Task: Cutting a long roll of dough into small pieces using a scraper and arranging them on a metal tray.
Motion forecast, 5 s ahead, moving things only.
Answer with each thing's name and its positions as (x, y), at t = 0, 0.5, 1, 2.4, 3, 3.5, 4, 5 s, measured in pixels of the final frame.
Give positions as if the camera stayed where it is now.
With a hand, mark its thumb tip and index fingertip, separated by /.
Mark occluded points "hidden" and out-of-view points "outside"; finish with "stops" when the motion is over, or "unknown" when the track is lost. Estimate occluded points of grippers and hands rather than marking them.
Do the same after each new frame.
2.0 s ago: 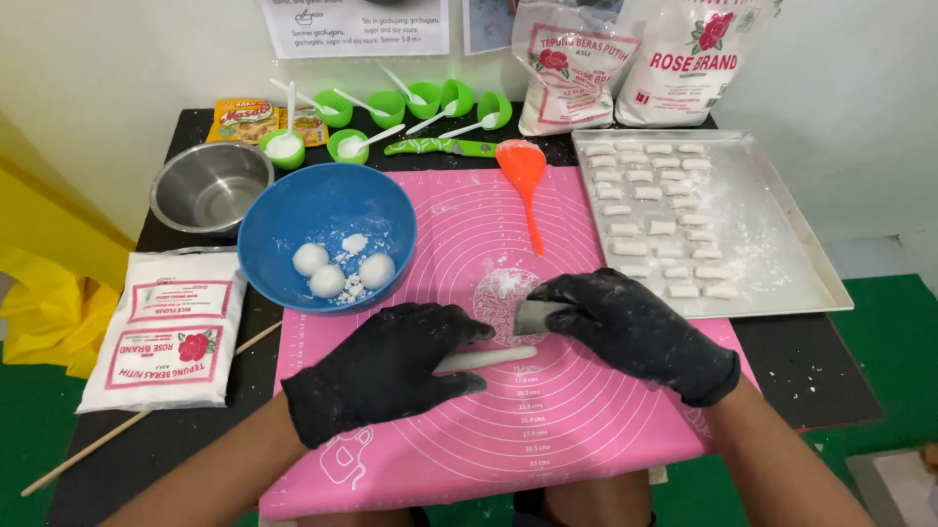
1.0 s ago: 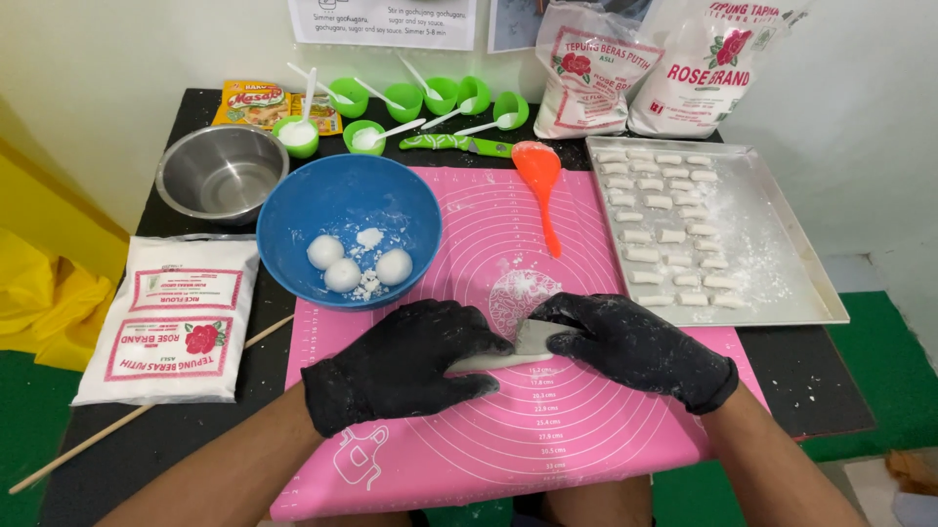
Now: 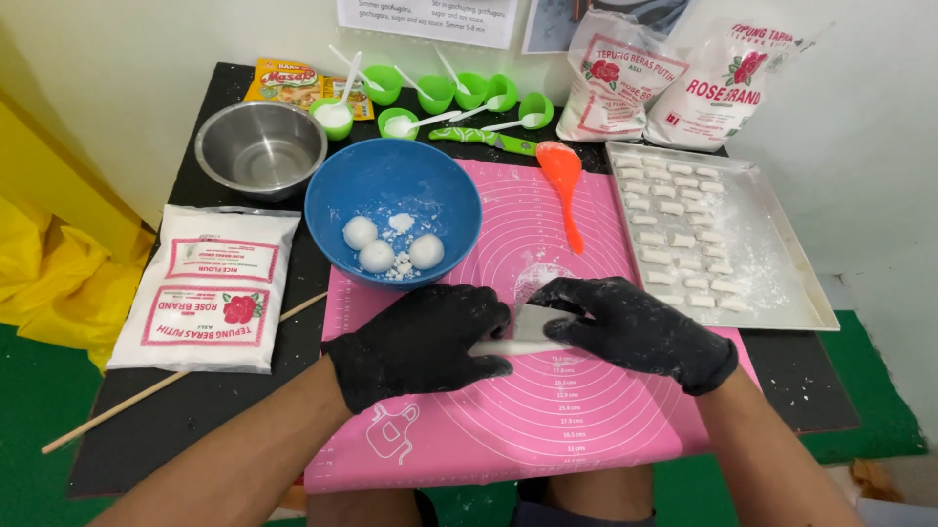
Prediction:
metal scraper with wooden handle: (541, 324) (530, 326) (529, 327) (493, 332) (492, 333) (541, 303) (592, 322) (609, 305)
long white dough roll: (507, 347) (502, 348) (502, 349) (483, 354) (484, 354) (503, 350) (505, 348) (497, 349)
left hand: (506, 369)/(496, 344) (503, 361)/(490, 342) (504, 360)/(490, 341) (461, 359)/(445, 355) (469, 353)/(448, 348) (464, 357)/(455, 344) stops
right hand: (539, 332)/(537, 315) (527, 331)/(530, 317) (531, 332)/(533, 316) (493, 335)/(491, 324) (491, 337)/(488, 321) (544, 301)/(524, 266) (581, 343)/(567, 298) (569, 356)/(567, 329)

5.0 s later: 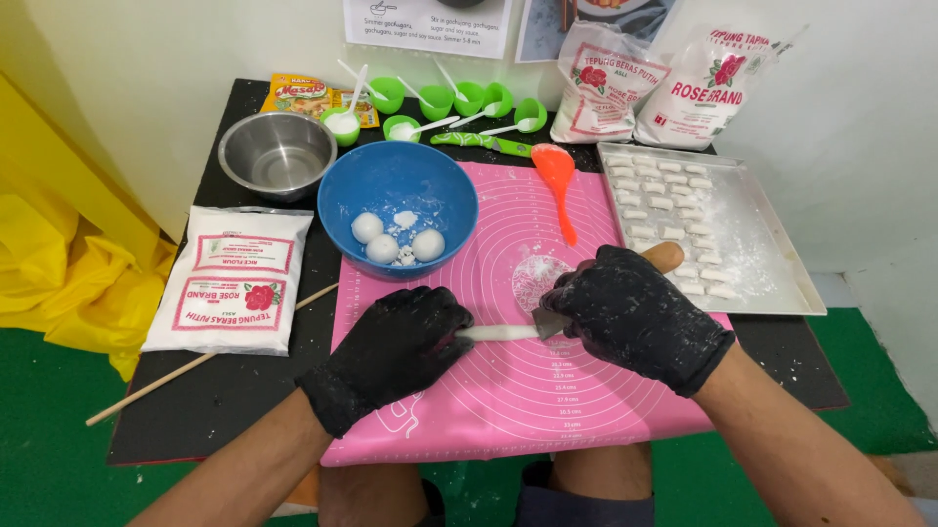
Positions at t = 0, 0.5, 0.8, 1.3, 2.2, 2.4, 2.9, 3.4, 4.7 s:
metal scraper with wooden handle: (601, 290) (602, 290) (601, 287) (600, 288) (575, 287) (572, 288) (574, 286) (568, 289) (558, 275)
right hand: (564, 339)/(562, 314) (557, 339)/(553, 313) (546, 333)/(543, 310) (547, 324)/(546, 305) (536, 315)/(538, 305) (530, 312)/(533, 303) (537, 308)/(545, 301) (531, 304)/(543, 307) (518, 272)/(529, 276)

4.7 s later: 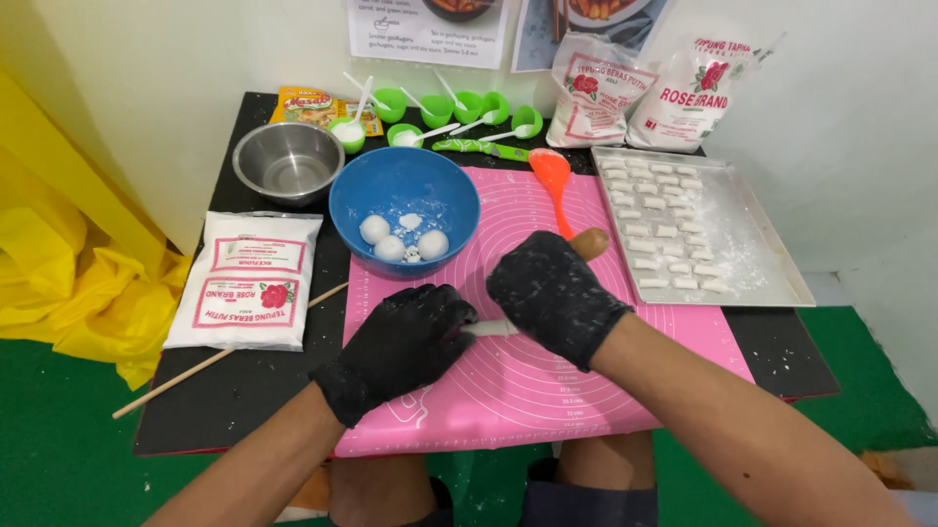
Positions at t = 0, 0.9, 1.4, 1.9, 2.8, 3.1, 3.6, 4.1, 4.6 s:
metal scraper with wooden handle: (557, 271) (521, 282) (534, 285) (535, 243) (606, 220) stops
long white dough roll: (490, 328) (488, 330) (487, 331) (521, 325) stops
small white dough piece: hidden hidden hidden (555, 323) (557, 321) (557, 320) (545, 217) (533, 229) (542, 222)
left hand: (473, 336)/(465, 319) (470, 336)/(453, 322) (464, 340)/(458, 324) (428, 246)/(417, 213) (560, 281)/(546, 281) (542, 278)/(546, 270) (538, 253)/(545, 223) (519, 224)/(521, 204) (527, 216)/(555, 223)
right hand: (519, 270)/(530, 273) (499, 298)/(515, 283) (500, 321)/(485, 290) (519, 261)/(518, 237) (559, 328)/(547, 298) (555, 319)/(560, 310) (545, 231)/(549, 207) (530, 238)/(539, 214) (550, 227)/(545, 205)

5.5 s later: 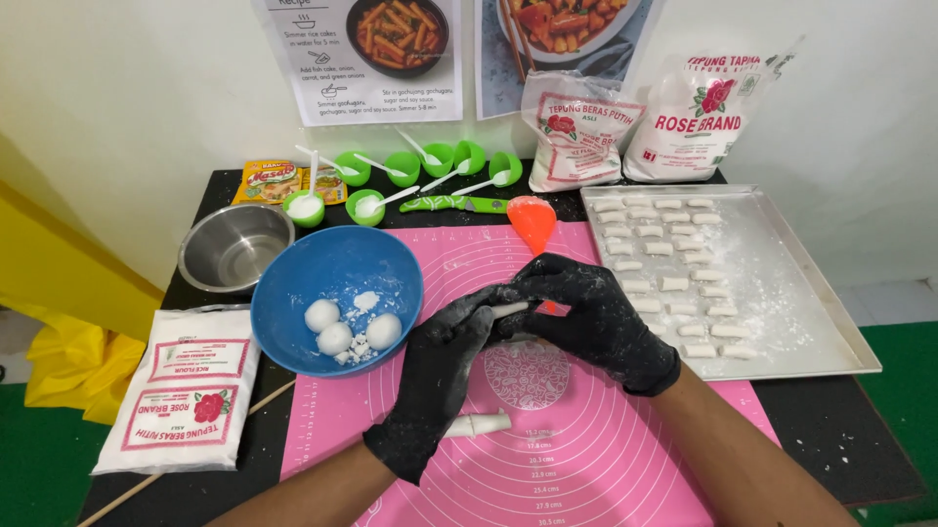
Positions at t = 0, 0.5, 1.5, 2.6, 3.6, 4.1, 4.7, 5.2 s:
small white dough piece: (507, 309) (502, 316) (496, 327) (493, 329) (491, 327) (513, 315) stops
left hand: (489, 310)/(511, 292) (504, 322)/(513, 308) (510, 341)/(511, 320) (511, 339)/(511, 325) (507, 328)/(486, 271) (493, 314)/(499, 280) (480, 311)/(489, 279) (470, 311)/(490, 277)
right hand: (509, 319)/(510, 299) (528, 319)/(519, 302) (519, 320)/(506, 302) (523, 314)/(505, 301) (508, 348)/(491, 312) (506, 339)/(498, 303) (504, 329)/(495, 303) (503, 329)/(493, 308)

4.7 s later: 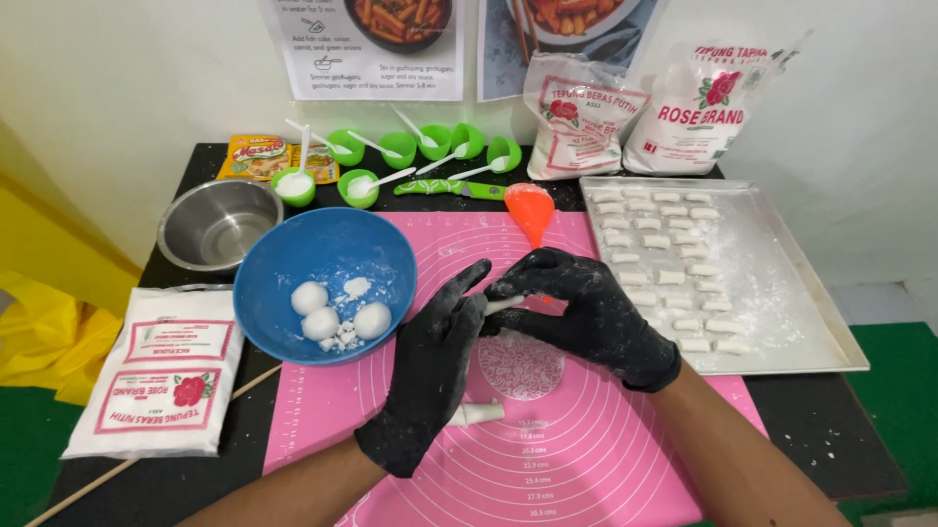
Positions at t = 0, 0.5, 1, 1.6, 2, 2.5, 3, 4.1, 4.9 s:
small white dough piece: (503, 305) (503, 303) (513, 305) (514, 285) (508, 297) stops
left hand: (476, 300)/(485, 267) (466, 299)/(487, 266) (486, 302)/(497, 282) (486, 303)/(496, 269) (483, 309)/(490, 273) (494, 304)/(499, 278) (492, 307)/(486, 266) (489, 302)/(495, 272) (490, 306)/(488, 266)
right hand: (501, 319)/(492, 292) (499, 319)/(490, 297) (507, 322)/(503, 292) (511, 296)/(510, 268) (504, 311)/(502, 287) (507, 315)/(501, 285) (507, 315)/(499, 288) (506, 313)/(499, 286) (498, 314)/(496, 282)

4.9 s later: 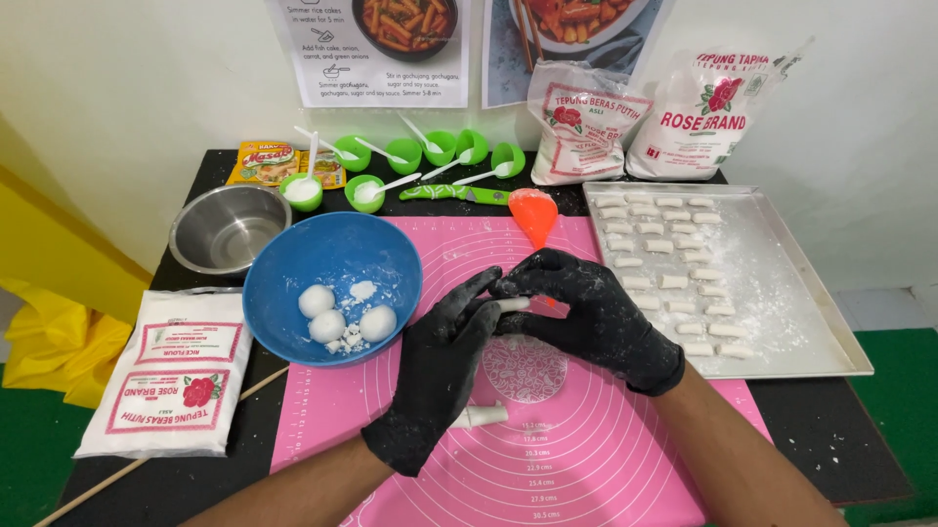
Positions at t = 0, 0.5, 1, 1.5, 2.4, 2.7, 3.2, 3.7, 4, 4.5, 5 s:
small white dough piece: (511, 305) (503, 307) (510, 306) (544, 261) (712, 229) (710, 233) (708, 234) (697, 233) stops
small white dough piece: hidden hidden hidden hidden hidden hidden hidden (484, 416) (467, 424) (476, 414) (497, 291)
left hand: (494, 310)/(493, 271) (499, 315)/(488, 270) (489, 306)/(490, 262) (483, 306)/(493, 269) (495, 325)/(521, 294) (491, 331)/(520, 303) (495, 333)/(523, 307) (529, 398)/(490, 312) (478, 319)/(503, 283) (478, 322)/(508, 287) (478, 305)/(503, 282)
right hand: (503, 319)/(501, 287) (505, 315)/(502, 290) (502, 322)/(502, 292) (535, 277)/(539, 248) (712, 236)/(714, 221) (713, 239)/(713, 224) (717, 240)/(715, 225) (522, 381)/(515, 363) (485, 425)/(472, 430) (477, 427)/(468, 387) (494, 313)/(496, 273)

